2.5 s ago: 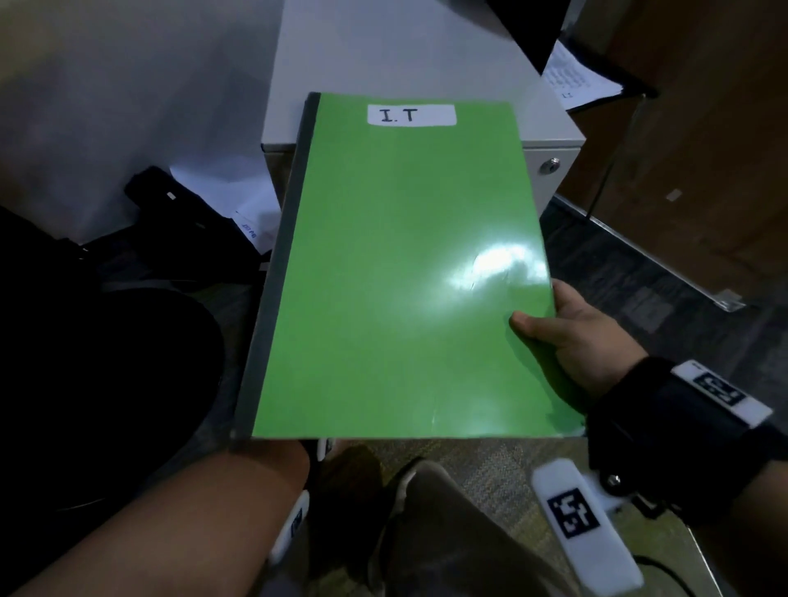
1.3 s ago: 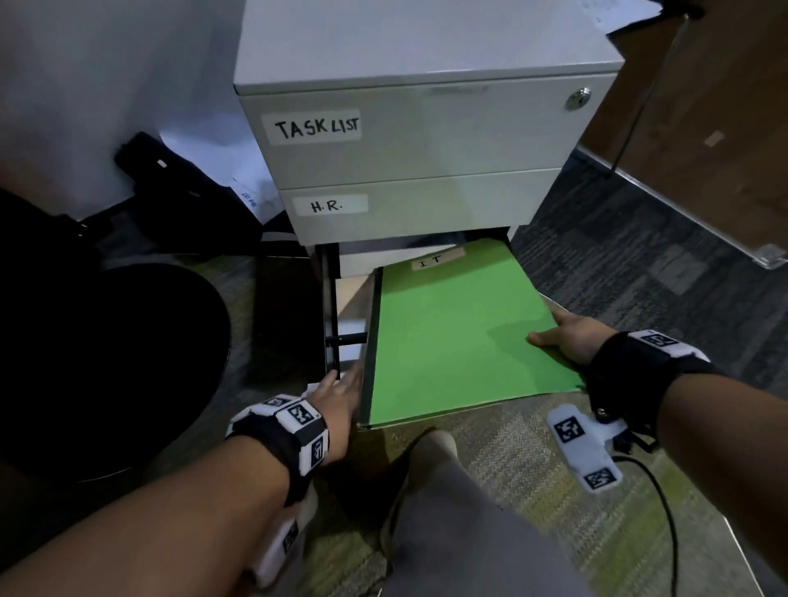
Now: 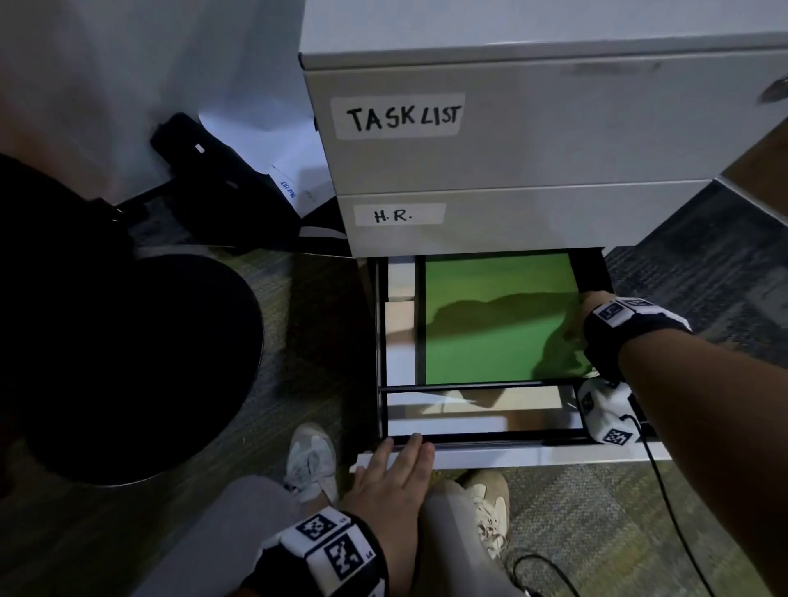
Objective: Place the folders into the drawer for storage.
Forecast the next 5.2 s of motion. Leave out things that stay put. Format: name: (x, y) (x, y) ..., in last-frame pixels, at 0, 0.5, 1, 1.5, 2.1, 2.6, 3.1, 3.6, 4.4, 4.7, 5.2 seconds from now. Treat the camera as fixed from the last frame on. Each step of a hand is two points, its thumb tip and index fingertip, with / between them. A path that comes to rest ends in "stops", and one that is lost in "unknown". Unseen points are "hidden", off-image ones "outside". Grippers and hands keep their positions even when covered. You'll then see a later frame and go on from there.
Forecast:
green folder labeled I.T: (502, 314) (497, 312) (493, 278) hidden hidden hidden hidden hidden hidden hidden hidden
white drawer labeled I.T: (511, 455) (511, 455) (519, 360) (491, 261) (492, 270) (492, 270) hidden hidden hidden hidden hidden
white drawer labeled H.R.: (511, 219) (511, 219) (511, 219) (511, 219) (497, 216) (507, 232) (536, 305) (565, 398) (409, 592) stops
left hand: (403, 501)/(433, 434) (403, 507)/(433, 431) (405, 414)/(426, 339) (384, 310)/(402, 259) (378, 183)/(350, 190) (381, 193)/(342, 211) (384, 270)/(339, 287) (395, 359)/(330, 356) (111, 210)/(61, 147) unknown
right hand: (555, 347)/(572, 333) (541, 340)/(564, 328) (526, 383)/(527, 360) (516, 306)/(504, 249) (658, 156)/(700, 172) (644, 181)/(705, 194) (671, 261)/(744, 266) (558, 368)/(554, 357) (583, 472)/(593, 439) (540, 9)/(547, 61) unknown

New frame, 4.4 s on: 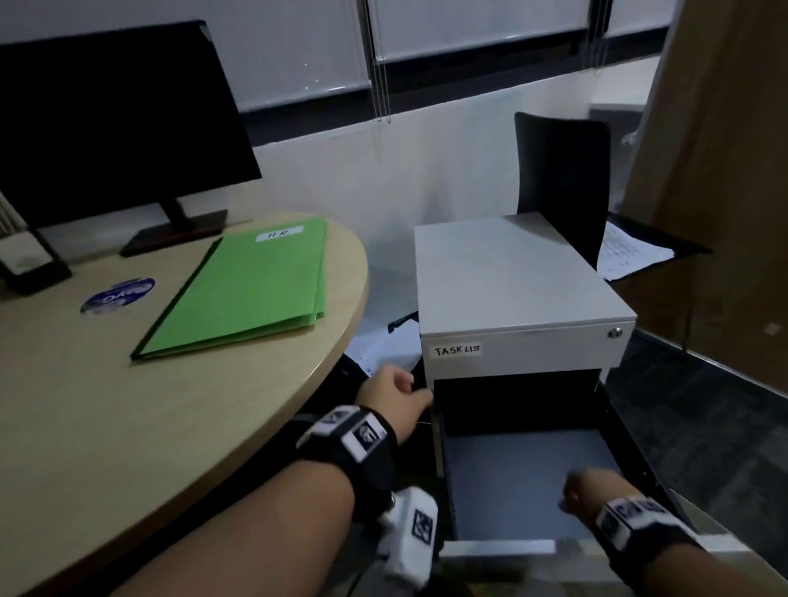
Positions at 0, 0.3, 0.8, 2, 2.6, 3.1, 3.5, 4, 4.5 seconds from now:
green folder labeled H.R.: (246, 283) (243, 260) (282, 284) (442, 306) (539, 392) (564, 401) (606, 441) (606, 524) (548, 469)
left hand: (428, 390)/(412, 380) (327, 273)/(326, 265) (326, 337)/(328, 340) (391, 339)/(397, 323) (419, 475)/(415, 466) unknown
right hand: (552, 498)/(562, 493) (486, 358)/(492, 360) (395, 339)/(403, 342) (489, 339)/(491, 326) (612, 440)/(610, 424) (649, 453)/(641, 428) (727, 509)/(707, 479) (703, 561)/(687, 534) (612, 495)/(619, 486)

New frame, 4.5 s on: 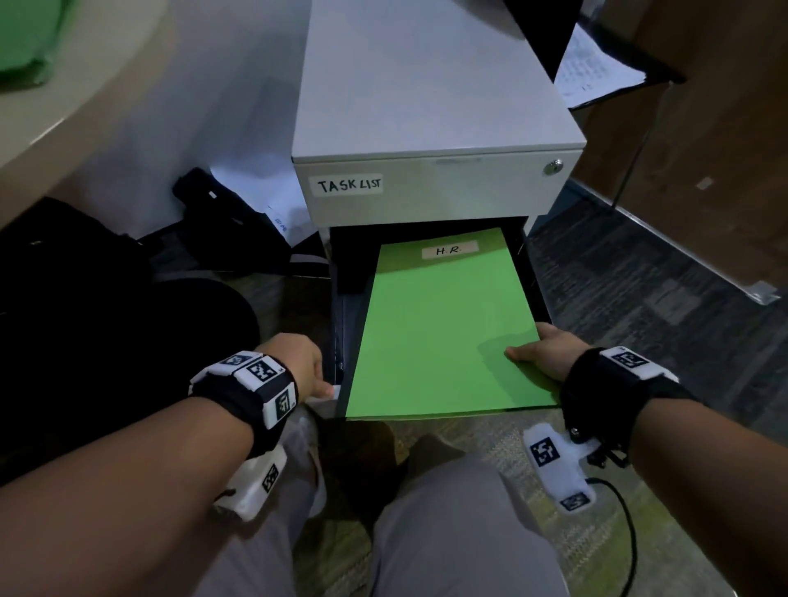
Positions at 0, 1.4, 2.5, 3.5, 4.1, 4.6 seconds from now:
green folder labeled H.R.: (446, 326) (412, 251) hidden hidden hidden hidden
green folder labeled TASK LIST: (27, 37) (27, 37) (27, 37) (27, 37) (27, 37) outside
white drawer labeled H.R.: (332, 396) (422, 278) (422, 226) (422, 226) hidden hidden
white lockable drawer labeled TASK LIST: (437, 188) (437, 188) (422, 176) (414, 236) (420, 355) (456, 372)
left hand: (334, 387)/(316, 385) (330, 274)/(318, 277) (327, 157)/(299, 172) (324, 228)/(292, 249) (189, 24)/outside (100, 143)/(22, 114)
right hand: (504, 352)/(514, 342) (460, 279)/(477, 262) (515, 143)/(588, 127) (533, 216)/(571, 207) (381, 315)/(389, 322) (383, 322)/(390, 318)

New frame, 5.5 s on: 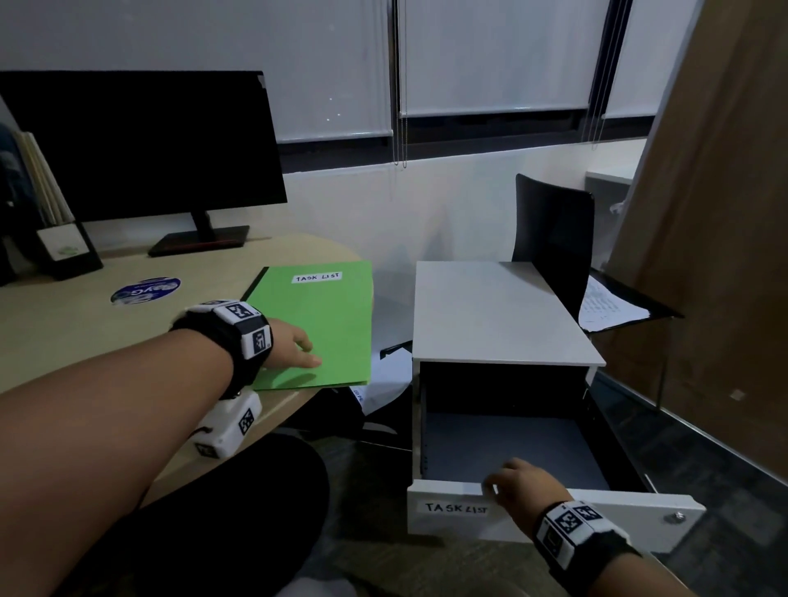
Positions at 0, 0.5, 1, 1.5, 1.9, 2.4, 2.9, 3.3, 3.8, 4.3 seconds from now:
green folder labeled TASK LIST: (308, 324) (324, 333) (381, 346) (547, 400) (556, 435) (543, 488) (531, 454) (516, 449) (503, 434) (503, 434)
white lockable drawer labeled TASK LIST: (554, 513) (554, 513) (554, 513) (554, 513) (554, 513) (554, 513) (548, 547) (525, 522) (525, 522) (494, 406)
left hand: (320, 362)/(304, 345) (312, 379)/(294, 348) (371, 390)/(354, 358) (420, 455)/(416, 449) (430, 468)/(423, 467) (432, 489)/(427, 489) (429, 511)/(428, 508) (428, 514)/(427, 506) (427, 492)/(428, 487) (433, 404)/(435, 347)
right hand: (488, 490)/(475, 487) (396, 354)/(409, 355) (432, 374)/(436, 359) (627, 451)/(620, 427) (644, 488)/(634, 464) (638, 535)/(623, 510) (612, 476)/(598, 461) (578, 467)/(586, 458) (561, 458)/(578, 425) (538, 429)/(556, 350)

